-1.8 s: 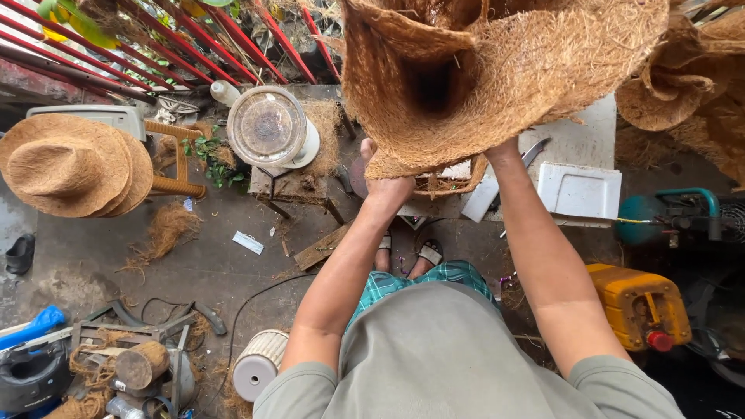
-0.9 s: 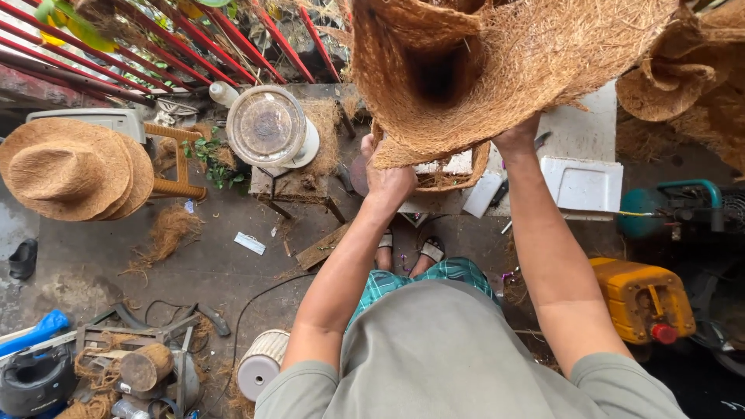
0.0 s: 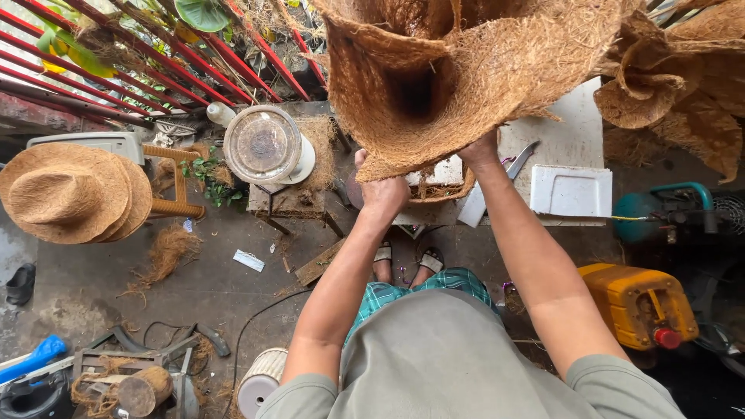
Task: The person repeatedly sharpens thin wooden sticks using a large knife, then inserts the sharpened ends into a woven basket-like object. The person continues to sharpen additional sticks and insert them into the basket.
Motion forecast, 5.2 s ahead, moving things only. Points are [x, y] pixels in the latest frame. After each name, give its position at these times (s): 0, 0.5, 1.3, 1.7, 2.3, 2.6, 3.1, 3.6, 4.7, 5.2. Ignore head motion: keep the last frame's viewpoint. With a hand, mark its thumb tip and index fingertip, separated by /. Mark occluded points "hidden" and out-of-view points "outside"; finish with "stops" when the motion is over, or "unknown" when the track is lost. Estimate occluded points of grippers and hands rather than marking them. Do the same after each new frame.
square coir basket with white foam insert: [436, 180] [436, 180] [421, 171] [420, 169] [418, 166] [417, 161] [299, 184] [212, 129] [198, 117] [194, 114]
coir flower on a thin stick: hidden [585, 61] [631, 61] [653, 78] [614, 164] [515, 140] hidden hidden [271, 46] [194, 17]
left hand: [369, 167]/[369, 165] [418, 164]/[393, 154] [398, 184]/[364, 160] [394, 182]/[364, 160] [387, 188]/[363, 159] [390, 192]/[364, 161] [312, 199]/[289, 171] [209, 160]/[176, 141] [197, 149]/[163, 146] [203, 149]/[164, 146]
right hand: [462, 117]/[454, 130] [474, 124]/[467, 136] [483, 124]/[475, 130] [523, 121]/[509, 125] [682, 175]/[649, 164] [492, 149]/[488, 148] [400, 142]/[400, 129] [257, 104]/[254, 93] [255, 11]/[255, 16] [179, 54]/[179, 52]

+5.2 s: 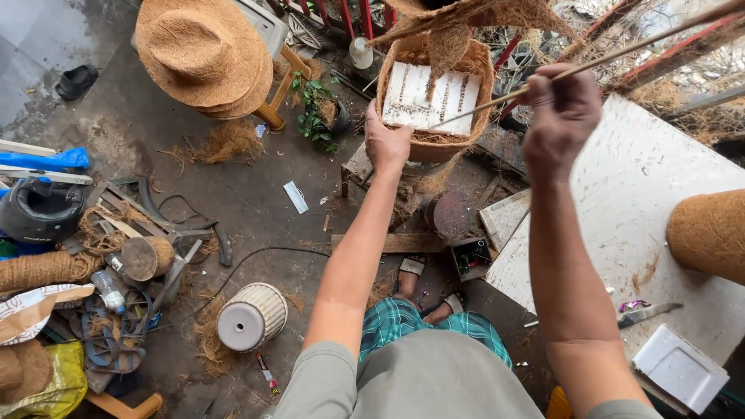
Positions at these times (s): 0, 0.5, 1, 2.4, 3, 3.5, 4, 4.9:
coir flower on a thin stick: [605, 61] [623, 96] [531, 100] [529, 142] [508, 120] [481, 128] [494, 133] [500, 139]
left hand: [407, 131]/[369, 101] [409, 134]/[377, 102] [411, 135]/[377, 103] [407, 129]/[369, 102] [423, 152]/[426, 148] [426, 146]/[426, 144] [433, 154]/[432, 138] [574, 282]/[584, 265]
right hand: [536, 75]/[542, 75] [482, 122]/[486, 120] [439, 130]/[440, 127] [447, 151]/[456, 137] [442, 137]/[442, 137] [433, 144]/[428, 135] [446, 141]/[452, 130] outside

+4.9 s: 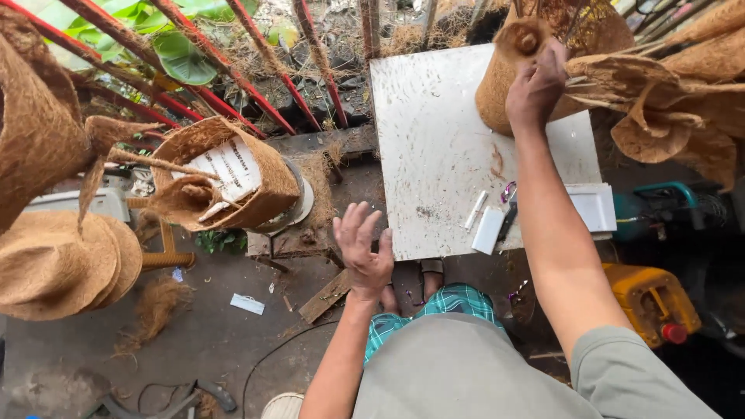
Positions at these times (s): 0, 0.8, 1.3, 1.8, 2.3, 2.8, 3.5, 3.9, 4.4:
small coir cone flower on a thin stick: [526, 44] [294, 129] [314, 196] [319, 210] [333, 207] [327, 201] [384, 209] [330, 206] [242, 284]
left hand: [386, 229]/[378, 213] [346, 213]/[314, 179] [319, 257]/[315, 240] [317, 261]/[311, 248] [323, 252]/[322, 244] [326, 244]/[334, 234] [365, 245]/[368, 234] [350, 240]/[352, 231] [275, 281]/[283, 277]
right hand: [527, 55]/[547, 44] [317, 164]/[307, 165] [310, 210]/[319, 140] [464, 139]/[448, 153] [405, 182]/[396, 185] [456, 249]/[457, 214] [452, 195]/[450, 196] [494, 204]/[502, 177] [429, 238]/[423, 228]

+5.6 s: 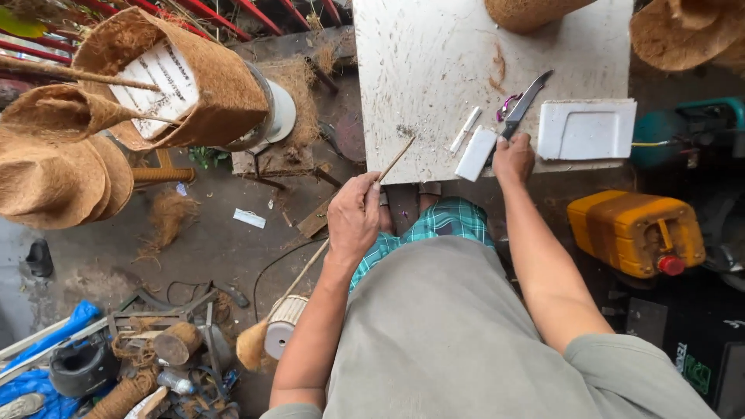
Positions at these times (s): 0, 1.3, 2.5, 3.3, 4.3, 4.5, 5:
small coir cone flower on a thin stick: [300, 277] [238, 349] [161, 372] [177, 373] [175, 372] [184, 366] [167, 389]
large knife with black handle: [521, 107] [251, 246] [339, 153] [175, 287] [299, 201] [199, 277] [360, 157]
left hand: [376, 182]/[381, 178] [290, 234]/[299, 226] [220, 271]/[231, 273] [234, 262]/[245, 274] [239, 267]/[245, 275] [248, 263]/[257, 268] [240, 287]/[248, 293]
right hand: [502, 142]/[512, 143] [323, 228]/[342, 211] [393, 162]/[411, 171] [267, 254]/[297, 239] [372, 193]/[387, 201] [287, 252]/[315, 243] [413, 179]/[424, 181]

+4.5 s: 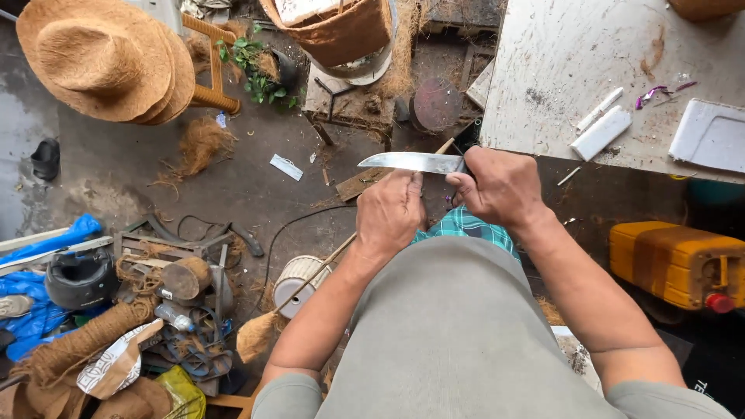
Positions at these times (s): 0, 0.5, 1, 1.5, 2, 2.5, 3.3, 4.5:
small coir cone flower on a thin stick: [314, 275] [298, 294] [304, 283] [303, 290] [268, 298] [306, 258] [299, 269] [312, 279]
large knife with black handle: [419, 162] [547, 93] [413, 169] [446, 180] [579, 121] [411, 137] [585, 52] [423, 146]
left hand: [415, 176]/[413, 187] [407, 199]/[403, 211] [411, 186]/[411, 194] [430, 198]/[431, 199] [386, 194]/[390, 196] [400, 149]/[404, 160] [386, 167]/[390, 179] [404, 164]/[413, 175]
right hand: [453, 176]/[475, 175] [560, 141]/[567, 147] [439, 184]/[464, 187] [470, 194]/[493, 195] [605, 143]/[611, 168] [437, 154]/[464, 153] [601, 84]/[611, 100] [454, 161]/[481, 166]

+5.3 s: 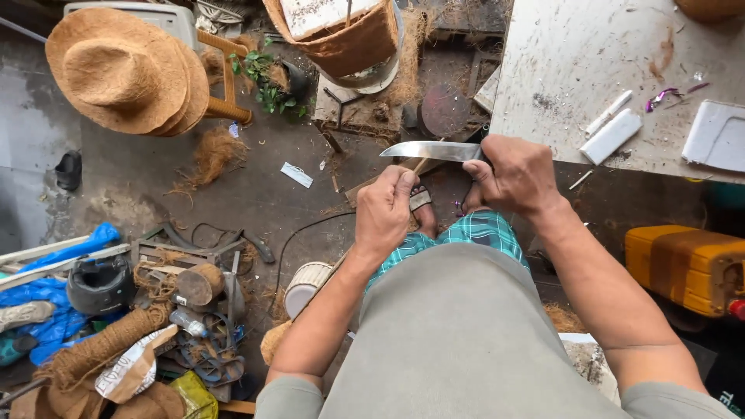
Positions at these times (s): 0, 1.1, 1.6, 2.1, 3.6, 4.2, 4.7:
small coir cone flower on a thin stick: [317, 291] [315, 275] [317, 263] [329, 257] [272, 248] [195, 257] outside
large knife with black handle: [439, 150] [494, 113] [487, 115] [466, 123] [563, 115] [575, 105] [582, 145]
left hand: [407, 174]/[417, 184] [407, 176]/[410, 188] [410, 174]/[411, 184] [422, 177]/[420, 184] [387, 164]/[383, 176] [397, 173]/[400, 178] [463, 162]/[461, 164]
right hand: [465, 165]/[491, 165] [512, 139]/[533, 147] [503, 145]/[527, 150] [492, 152]/[515, 160] [583, 138]/[589, 169] [576, 131]/[589, 122] [537, 87]/[536, 70]

